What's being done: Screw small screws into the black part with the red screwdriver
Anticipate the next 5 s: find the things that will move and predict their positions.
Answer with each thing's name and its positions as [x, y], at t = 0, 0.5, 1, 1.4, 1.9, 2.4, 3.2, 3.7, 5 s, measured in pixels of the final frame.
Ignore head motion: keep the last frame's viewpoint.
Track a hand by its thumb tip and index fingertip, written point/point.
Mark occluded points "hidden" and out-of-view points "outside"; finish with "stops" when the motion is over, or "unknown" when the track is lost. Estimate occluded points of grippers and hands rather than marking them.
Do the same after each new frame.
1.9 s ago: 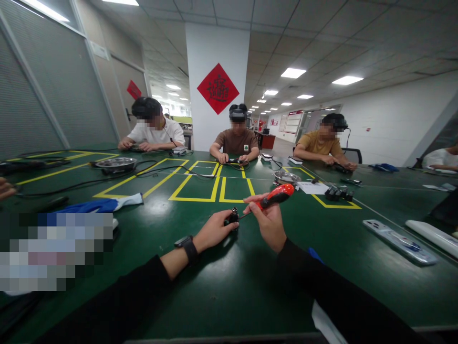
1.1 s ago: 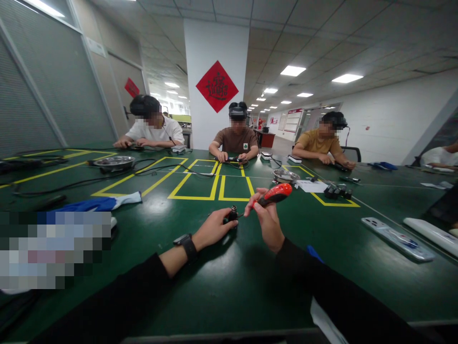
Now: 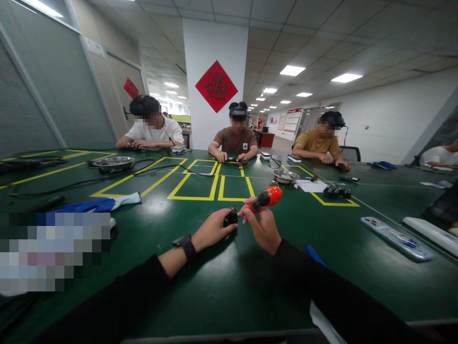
right hand: [246, 211]/[243, 207] [247, 211]/[244, 205] [248, 211]/[245, 204] [247, 210]/[245, 204] [247, 210]/[246, 204] [247, 209]/[250, 200] [249, 204]/[251, 194] [245, 208]/[253, 201] [255, 202]/[255, 194]

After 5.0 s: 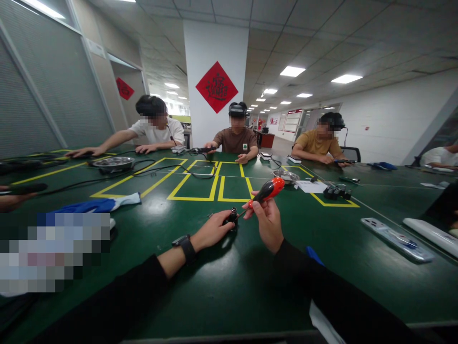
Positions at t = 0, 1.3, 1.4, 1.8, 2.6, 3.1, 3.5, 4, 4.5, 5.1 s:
red and black screwdriver: [262, 195] [262, 197] [259, 193] [262, 197] [259, 194] [279, 190] [270, 200] [254, 205] stops
left hand: [234, 223]/[239, 221] [234, 221]/[238, 216] [234, 221]/[237, 217] [234, 221]/[238, 216] [237, 223]/[236, 217] [236, 225]/[234, 205] [235, 226]/[236, 203] [215, 210]/[211, 212] [216, 213]/[212, 213] [217, 213]/[216, 211]
right hand: [254, 202]/[254, 194] [249, 204]/[255, 197] [250, 203]/[253, 195] [247, 205]/[254, 197] [248, 203]/[253, 197] [269, 194]/[271, 189] [261, 199]/[262, 195] [257, 200]/[251, 206] [254, 202]/[249, 205] [258, 200]/[252, 204]

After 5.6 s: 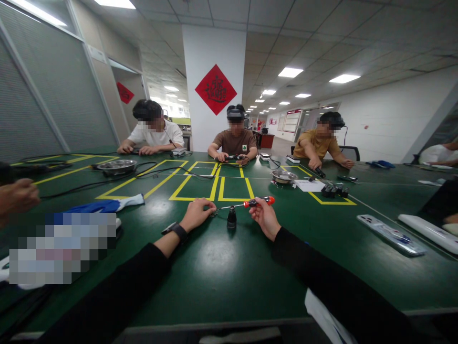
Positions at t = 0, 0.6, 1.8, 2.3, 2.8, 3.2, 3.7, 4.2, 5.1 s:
red and black screwdriver: [252, 203] [252, 203] [253, 203] [253, 203] [254, 201] [255, 202] [255, 200] [251, 201] [247, 222]
small screw: hidden hidden hidden hidden hidden hidden [216, 203] [216, 204] [233, 208]
left hand: [216, 209]/[215, 210] [214, 210]/[213, 212] [219, 212]/[217, 211] [218, 210]/[217, 212] [212, 202]/[216, 207] [214, 202]/[220, 204] [219, 206]/[219, 205] [217, 205]/[217, 206] [229, 207]/[229, 208]
right hand: [257, 199]/[252, 202] [258, 198]/[253, 202] [258, 198]/[253, 201] [258, 198]/[253, 202] [260, 197]/[256, 201] [261, 197]/[257, 202] [262, 197]/[257, 198] [256, 199]/[251, 197] [239, 212]/[238, 208]

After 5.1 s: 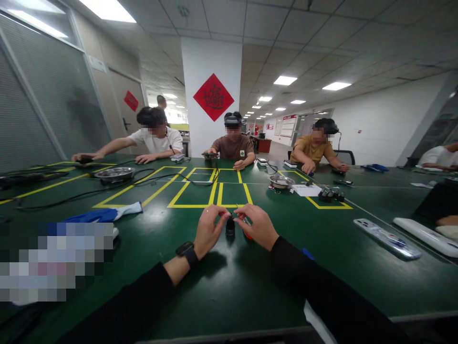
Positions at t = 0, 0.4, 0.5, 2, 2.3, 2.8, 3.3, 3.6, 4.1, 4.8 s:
red and black screwdriver: [245, 228] [243, 220] [243, 220] [243, 220] [243, 220] [246, 226] [247, 230] [250, 201] [264, 198] [258, 200]
left hand: [228, 214]/[227, 215] [232, 217]/[233, 221] [232, 217]/[233, 221] [236, 231]/[231, 225] [236, 231]/[232, 225] [236, 226]/[235, 223] [237, 231]/[236, 218] [237, 232]/[234, 222] [238, 232]/[234, 225] [236, 229]/[234, 226]
right hand: [238, 219]/[237, 214] [237, 220]/[238, 221] [237, 220]/[237, 222] [234, 230]/[237, 229] [235, 229]/[237, 229] [250, 222]/[239, 221] [252, 224]/[244, 223] [248, 210]/[248, 205] [256, 206]/[256, 199] [249, 210]/[250, 201]

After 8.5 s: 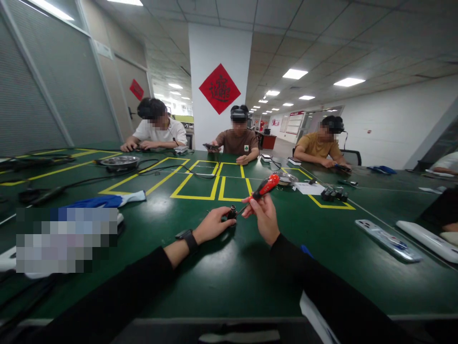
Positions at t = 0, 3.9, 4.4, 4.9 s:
red and black screwdriver: [260, 192] [275, 195] [270, 194] [274, 194]
left hand: [236, 220]/[236, 217] [296, 292]/[307, 261] [233, 214]/[230, 198] [236, 221]/[233, 216]
right hand: [253, 200]/[254, 195] [269, 192]/[269, 193] [266, 194]/[264, 192] [265, 196]/[264, 194]

